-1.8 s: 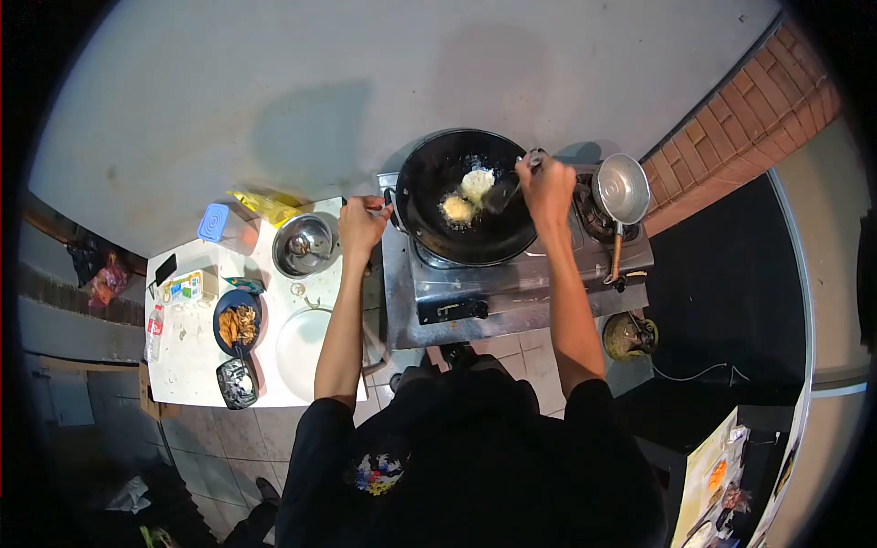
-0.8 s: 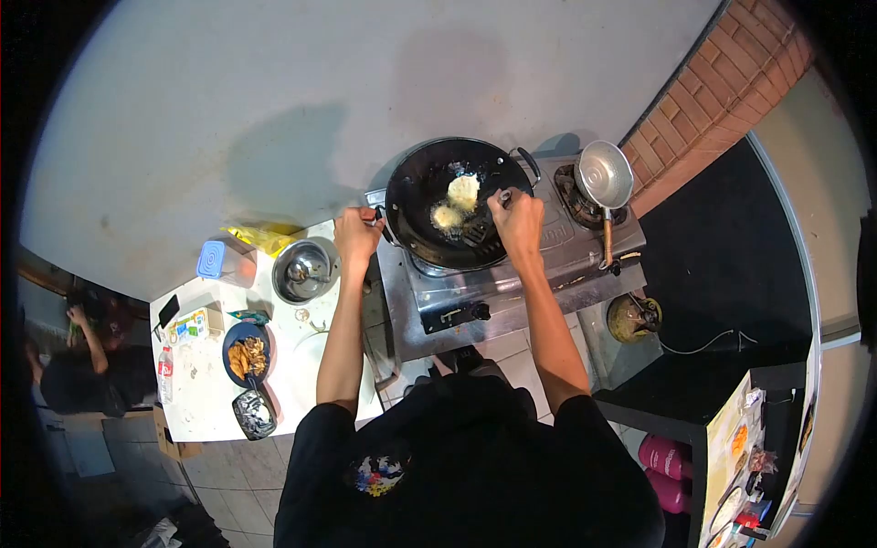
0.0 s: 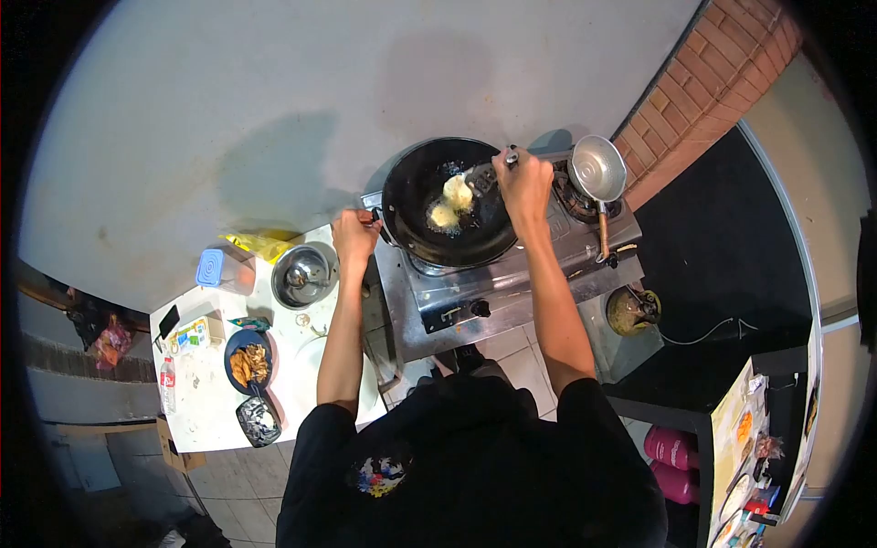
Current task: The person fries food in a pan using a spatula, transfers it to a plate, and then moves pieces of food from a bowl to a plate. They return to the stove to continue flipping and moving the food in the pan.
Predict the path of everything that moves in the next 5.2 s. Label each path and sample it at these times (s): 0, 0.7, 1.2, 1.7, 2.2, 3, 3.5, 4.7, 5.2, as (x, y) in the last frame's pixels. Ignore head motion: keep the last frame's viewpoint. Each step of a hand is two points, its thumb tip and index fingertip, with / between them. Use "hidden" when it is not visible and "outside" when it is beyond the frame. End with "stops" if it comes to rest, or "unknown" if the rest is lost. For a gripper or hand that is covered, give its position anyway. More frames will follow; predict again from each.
slotted metal spatula: (492, 171) (495, 187) (495, 178) (491, 163) (484, 214) (496, 194) (495, 177) (500, 172) (502, 192)
right hand: (501, 152)/(510, 161) (497, 169)/(507, 171) (497, 161)/(508, 164) (502, 146)/(510, 157) (489, 190)/(500, 200) (499, 176)/(510, 179) (501, 159)/(509, 165) (506, 155)/(514, 166) (504, 173)/(516, 179)

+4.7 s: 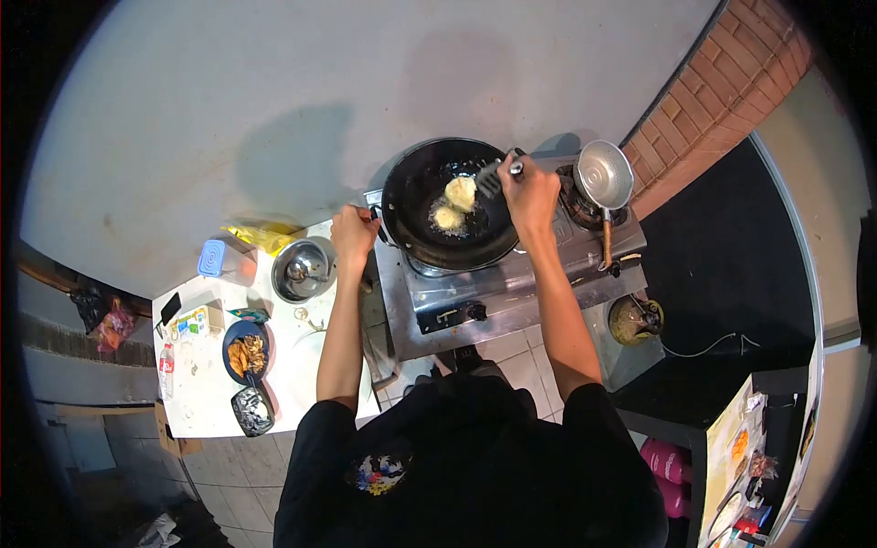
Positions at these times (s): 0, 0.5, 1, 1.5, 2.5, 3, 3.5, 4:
slotted metal spatula: (499, 175) (501, 196) (496, 188) (494, 154) (454, 152) (460, 156) (478, 158) (486, 152)
right hand: (505, 159)/(513, 170) (503, 177)/(516, 183) (495, 168)/(506, 171) (496, 146)/(503, 143) (446, 148)/(448, 141) (445, 147)/(449, 140) (466, 147)/(471, 141) (478, 138)/(482, 134)

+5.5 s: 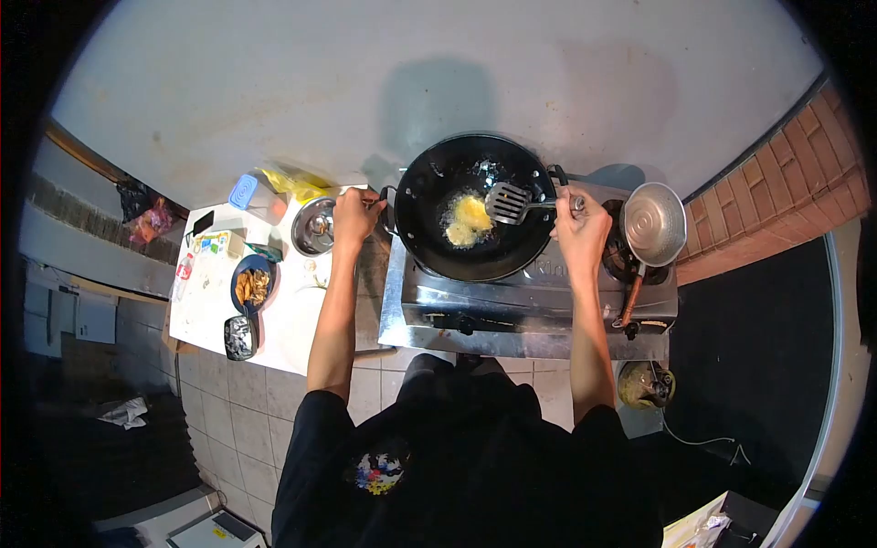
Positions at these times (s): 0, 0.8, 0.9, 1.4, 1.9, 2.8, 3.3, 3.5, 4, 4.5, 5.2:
slotted metal spatula: (530, 205) (517, 192) (518, 190) (525, 186) (539, 205) (491, 244) (500, 240) (500, 240) (490, 239) (487, 240) (527, 201)
smaller battered fritter: (460, 234) (460, 234) (460, 234) (460, 234) (460, 234) (446, 232) (459, 231) (461, 234) (447, 231) (439, 233) (462, 239)
right hand: (563, 194)/(560, 198) (540, 180)/(539, 192) (538, 178)/(537, 188) (541, 184)/(543, 186) (575, 198)/(565, 204) (533, 223)/(526, 238) (519, 215)/(519, 235) (520, 220)/(526, 233) (508, 215)/(516, 230) (514, 209)/(521, 226) (538, 182)/(547, 186)

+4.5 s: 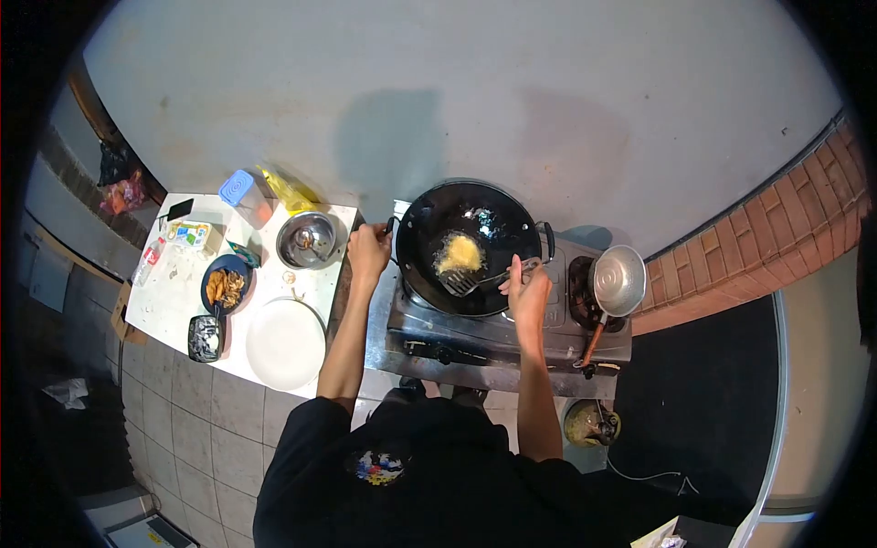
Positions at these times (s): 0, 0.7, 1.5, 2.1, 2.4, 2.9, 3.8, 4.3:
slotted metal spatula: (485, 279) (528, 251) (509, 245) (509, 248) (486, 226) (506, 243) (507, 255) (512, 279)
smaller battered fritter: (447, 267) (472, 276) stops
left hand: (389, 234)/(385, 226) (389, 231)/(385, 224) (386, 232)/(380, 223) (386, 228)/(374, 219) (377, 226)/(365, 217) (373, 227)/(362, 220) (387, 230)/(378, 226) (386, 234)/(378, 230)
right hand: (514, 256)/(515, 272) (540, 236)/(546, 241) (524, 215)/(526, 220) (521, 221)/(526, 226) (487, 186)/(495, 189) (527, 208)/(531, 219) (535, 251)/(533, 252) (533, 250)/(536, 262)

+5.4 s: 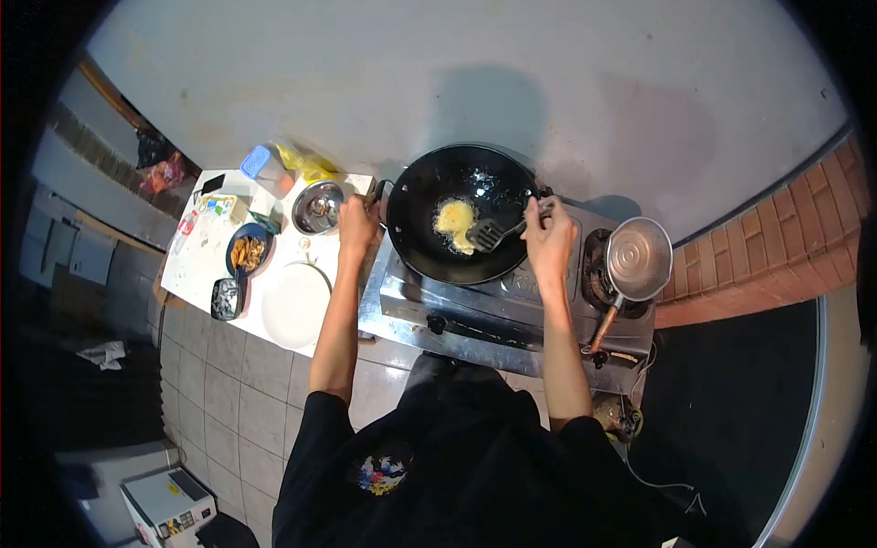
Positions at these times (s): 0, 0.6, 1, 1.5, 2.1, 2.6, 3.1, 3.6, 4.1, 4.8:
slotted metal spatula: (510, 229) (500, 219) (509, 214) (522, 229) (508, 244) (491, 249) (496, 244) (508, 232) (520, 233) (501, 246)
right hand: (531, 201)/(534, 214) (525, 194)/(523, 200) (537, 210)/(532, 205) (557, 264)/(554, 253) (533, 231)/(532, 235) (519, 232)/(518, 239) (513, 225)/(519, 238) (533, 216)/(533, 227) (548, 220)/(543, 225) (515, 232)/(517, 236)

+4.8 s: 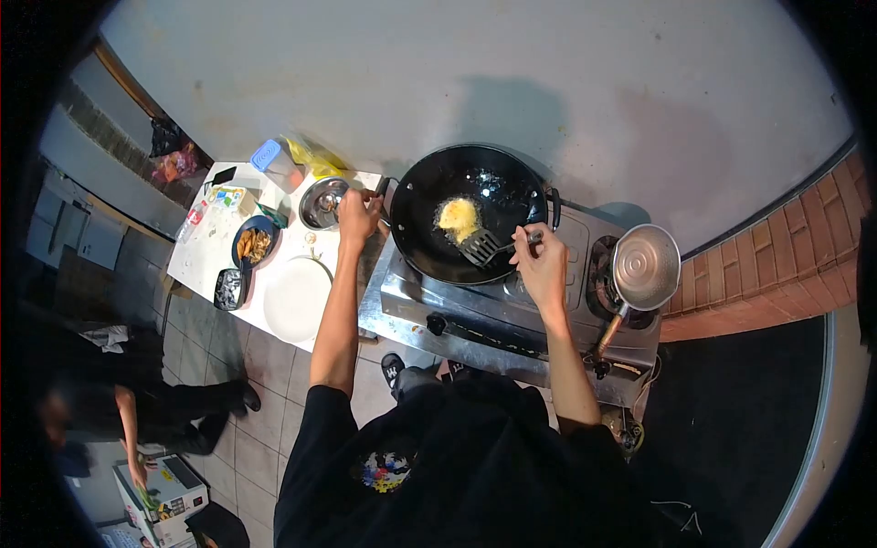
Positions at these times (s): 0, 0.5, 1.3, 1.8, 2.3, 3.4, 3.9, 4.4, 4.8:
slotted metal spatula: (503, 247) (487, 226) (499, 229) (495, 239) (529, 273) (534, 284) stops
left hand: (380, 199)/(374, 196) (379, 201)/(374, 197) (372, 199)/(364, 196) (358, 215)/(349, 213) (366, 214)/(356, 213) (386, 187)/(372, 189) (382, 191)/(369, 187) (335, 233)/(331, 228) (251, 307)/(253, 299)
right hand: (517, 232)/(519, 237) (506, 212)/(506, 220) (525, 229)/(521, 225) (527, 272)/(515, 266) (554, 304)/(547, 292) (559, 319)/(570, 302) (558, 317)/(576, 297) (440, 262)/(447, 236) (292, 308)/(297, 290)

